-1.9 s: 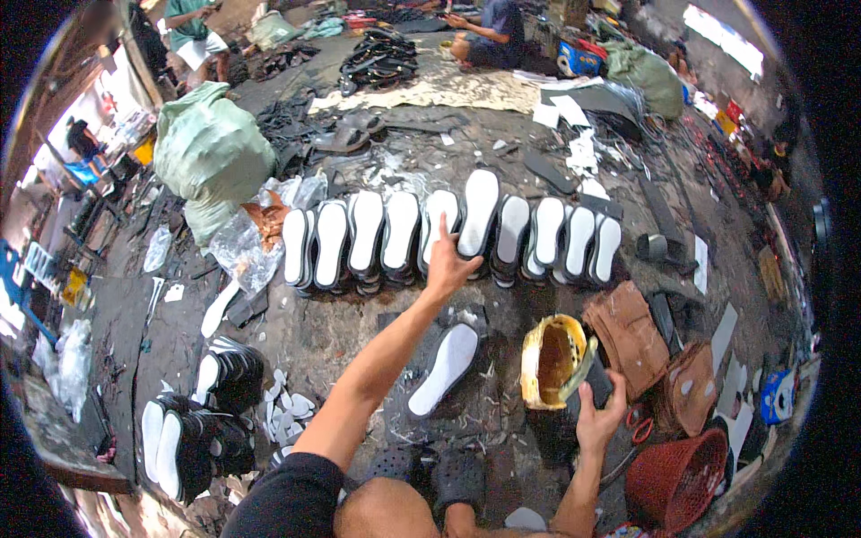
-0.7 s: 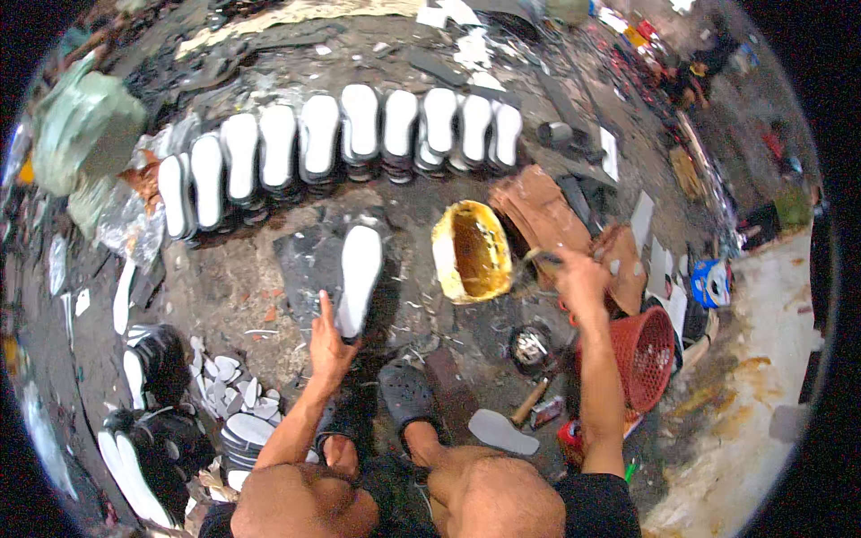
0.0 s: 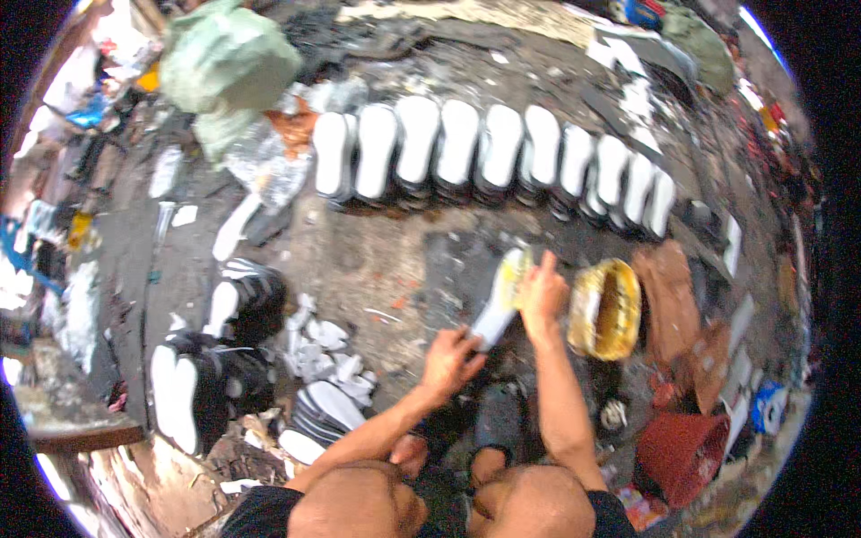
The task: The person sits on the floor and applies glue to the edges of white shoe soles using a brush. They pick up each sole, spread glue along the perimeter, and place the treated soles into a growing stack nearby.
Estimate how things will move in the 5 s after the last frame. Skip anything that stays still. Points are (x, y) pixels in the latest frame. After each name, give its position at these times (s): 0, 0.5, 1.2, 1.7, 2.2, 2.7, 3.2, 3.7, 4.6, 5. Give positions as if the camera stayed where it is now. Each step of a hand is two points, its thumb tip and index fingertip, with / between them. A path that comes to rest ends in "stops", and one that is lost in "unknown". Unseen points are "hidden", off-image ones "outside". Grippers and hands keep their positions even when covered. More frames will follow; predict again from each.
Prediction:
dark flat glue spreader: (525, 280) (519, 287) (508, 300) (533, 275) (528, 288) (477, 322) (642, 327) (659, 350) (441, 317) (494, 269)
white shoe sole with black rim: (502, 297) (502, 302) (501, 307) (503, 304) (508, 280) (505, 285) (503, 281) (584, 155) stops
white shoe sole with black rim: hidden hidden hidden hidden hidden hidden hidden (523, 308) (497, 298) (499, 304)
left hand: (480, 359)/(476, 339) (483, 353)/(483, 331) (442, 333)/(419, 300) (477, 357)/(456, 304) (491, 332)/(467, 280) (460, 336)/(434, 300) (483, 335)/(465, 272) (577, 195)/(565, 142) (475, 359)/(471, 340) (479, 357)/(478, 335)
right hand: (531, 269)/(544, 258) (504, 257)/(493, 247) (523, 316)/(516, 296) (544, 280)/(532, 278) (528, 300)/(538, 281) (497, 329)/(481, 320) (636, 325)/(643, 309) (655, 350)/(670, 335) (456, 313)/(444, 309) (508, 276)/(503, 261)

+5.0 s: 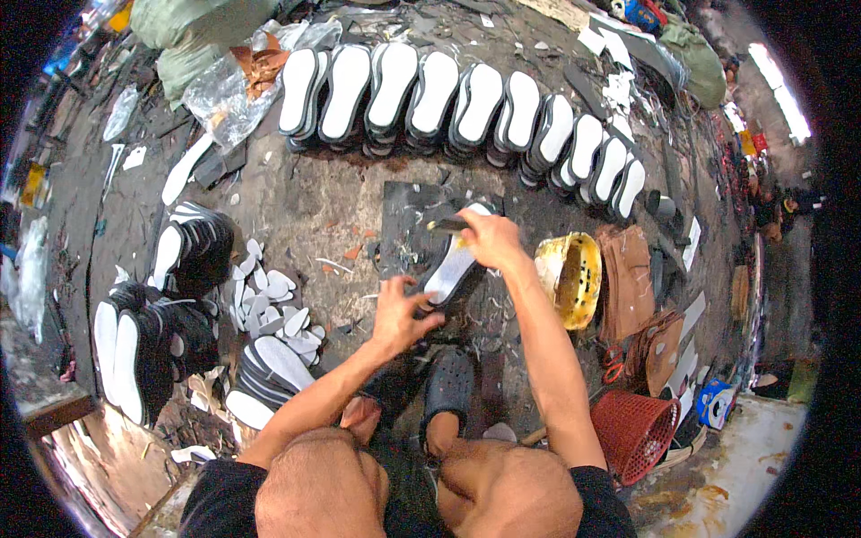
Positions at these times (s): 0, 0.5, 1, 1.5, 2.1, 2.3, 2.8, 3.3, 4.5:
dark flat glue spreader: (451, 225) (465, 254) (496, 236) (483, 247) (422, 303) (509, 308) (632, 327) (598, 293) (452, 254)
white shoe sole with black rim: (455, 261) (449, 255) (455, 254) (465, 242) (470, 249) (470, 249) (578, 157) (579, 137) (579, 137)
white shoe sole with black rim: hidden hidden hidden hidden hidden hidden (456, 272) (467, 245) (453, 255)
left hand: (431, 316)/(431, 292) (416, 307)/(394, 256) (424, 304)/(410, 252) (443, 293)/(427, 240) (365, 279)/(353, 252) (396, 279)/(378, 241) (546, 212)/(538, 140) (465, 271)/(472, 241) (412, 318)/(401, 273)
right hand: (465, 233)/(460, 217) (482, 266)/(468, 245) (509, 242)/(496, 230) (483, 256)/(497, 245) (445, 311)/(428, 303) (512, 319)/(513, 297) (628, 331)/(638, 323) (593, 297)/(607, 282) (473, 261)/(455, 243)

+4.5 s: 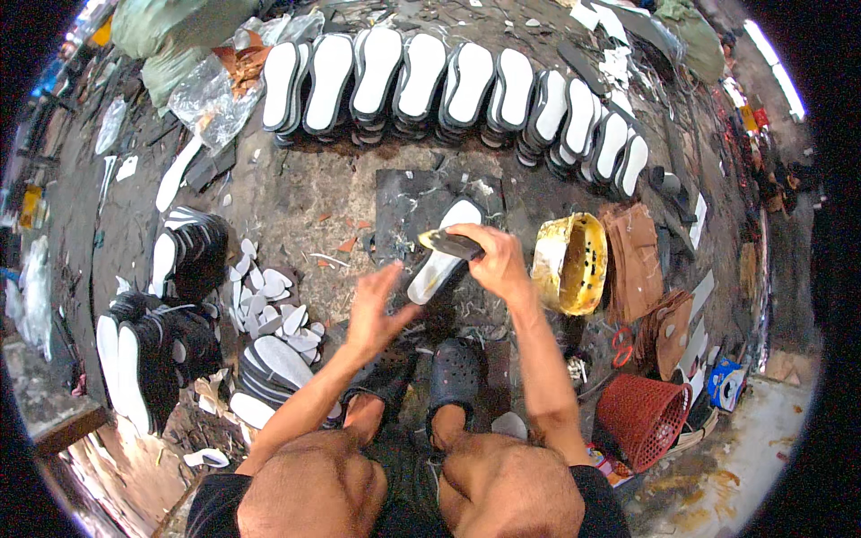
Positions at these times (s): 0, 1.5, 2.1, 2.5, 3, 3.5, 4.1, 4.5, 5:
dark flat glue spreader: (452, 243) (417, 288) (639, 312) (641, 316) (541, 219) (440, 218) (455, 238) (473, 225) (418, 313)
white shoe sole with black rim: (444, 253) (444, 253) (489, 187) (619, 140) (609, 141) stops
left hand: (414, 310)/(400, 265) (366, 281)/(355, 247) (453, 251)/(434, 163) (606, 172)/(605, 112) (406, 298)/(424, 265) (421, 339)/(425, 310) (399, 313)/(386, 276) (416, 311)/(405, 264) (368, 292)/(363, 264)
right hand: (475, 249)/(454, 231) (431, 299)/(416, 288) (632, 311)/(643, 301) (637, 319)/(647, 312) (543, 225)/(550, 211) (447, 223)/(447, 207) (475, 244)/(458, 226) (484, 227)/(470, 221) (436, 316)/(423, 306)

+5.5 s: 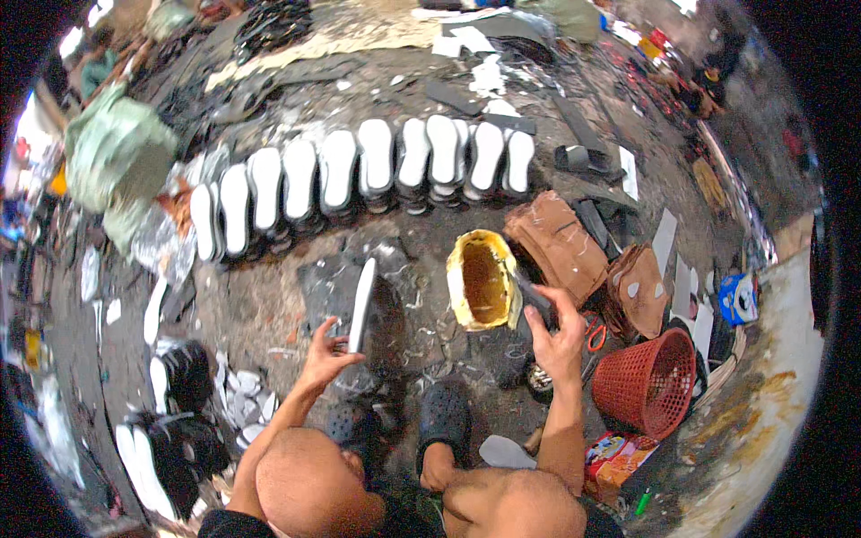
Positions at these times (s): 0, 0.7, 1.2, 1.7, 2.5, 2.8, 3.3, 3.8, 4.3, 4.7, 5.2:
dark flat glue spreader: (533, 297) (555, 310) (527, 291) (554, 273) (562, 282) (531, 275) (547, 268) (533, 276) (535, 287) (526, 269) (532, 268)
white shoe sole with black rim: (362, 305) (524, 166) (496, 167) stops
stack of black and white soles: (179, 374) (179, 374) (179, 374) (179, 374) (179, 374) (169, 381) (182, 331) (197, 327) (212, 319) (352, 314) (381, 310)
left hand: (359, 357)/(332, 313) (522, 207)/(507, 165) (166, 264)/(151, 234) (285, 489)/(288, 493) (289, 479)/(262, 494) (169, 379)/(162, 382) (170, 339)/(160, 330) (193, 326)/(187, 344) (229, 325)/(192, 310) (366, 336)/(326, 309) (370, 348)/(349, 306)
right hand: (530, 307)/(534, 290) (558, 316)/(566, 308) (537, 294)/(545, 292) (557, 275)/(570, 266) (562, 279)/(573, 268) (541, 275)/(557, 261) (547, 271)/(581, 263) (538, 277)/(572, 259) (543, 292)/(557, 279) (532, 280)/(549, 262) (536, 272)/(547, 260)

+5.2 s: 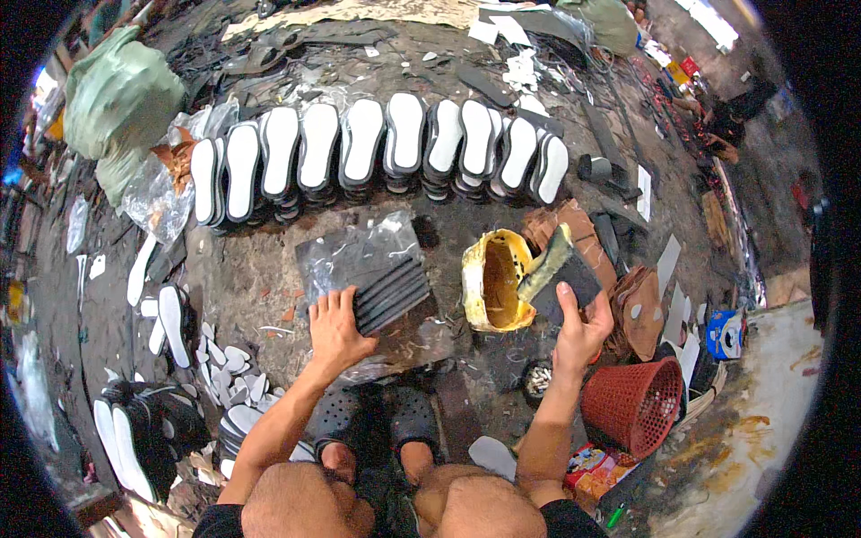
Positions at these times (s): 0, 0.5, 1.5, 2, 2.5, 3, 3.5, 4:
dark flat glue spreader: (558, 278) (434, 238) (367, 215) (332, 338) (402, 237) (379, 297) (509, 272) (550, 281)
stack of black and white soles: (386, 296) (371, 294) (371, 282) (375, 283) (378, 280) (378, 274) (376, 289) (376, 289)
white shoe sole with black rim: hidden (379, 295) (372, 277) (381, 277) (377, 277) (379, 269) (194, 167) (213, 171)
left hand: (368, 335)/(351, 288) (380, 314)/(339, 282) (377, 330)/(361, 308) (268, 312)/(257, 298) (374, 335)/(333, 287) (372, 327)/(334, 278) (222, 203)/(169, 196) (224, 211)/(203, 185)
right hand: (563, 284)/(574, 273) (437, 238)/(449, 218) (374, 240)/(360, 226) (352, 344)/(335, 332) (416, 245)/(396, 243) (399, 304)/(385, 291) (508, 283)/(531, 262) (545, 285)/(571, 274)

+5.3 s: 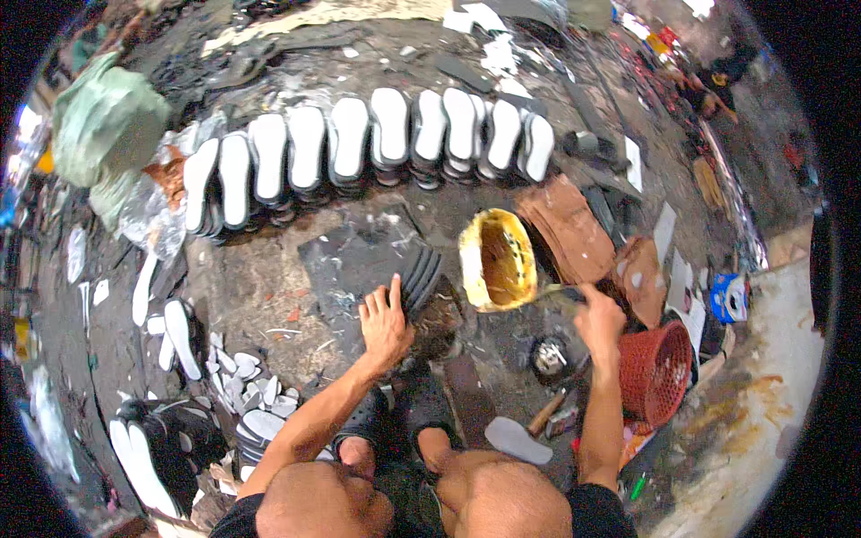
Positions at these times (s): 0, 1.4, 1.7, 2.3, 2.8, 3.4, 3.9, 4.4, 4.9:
dark flat glue spreader: (562, 293) (351, 257) (388, 228) (365, 333) (411, 240) (362, 232) (367, 271) (420, 250) (378, 262)
stack of black and white soles: (414, 285) (379, 296) (386, 284) (379, 288) (379, 288) (380, 283) (376, 284) (387, 283) (381, 289)
left hand: (399, 320)/(387, 274) (397, 343)/(388, 319) (400, 336)/(390, 314) (321, 352)/(307, 338) (392, 341)/(352, 301) (394, 341)/(364, 308) (388, 340)/(361, 314) (393, 340)/(369, 318) (393, 340)/(364, 313)
right hand: (582, 304)/(581, 284) (373, 258)/(360, 256) (408, 234)/(387, 226) (383, 334)/(366, 332) (412, 237)/(414, 216) (380, 235)/(360, 234) (394, 275)/(371, 269) (427, 253)/(412, 246) (392, 267)/(378, 263)

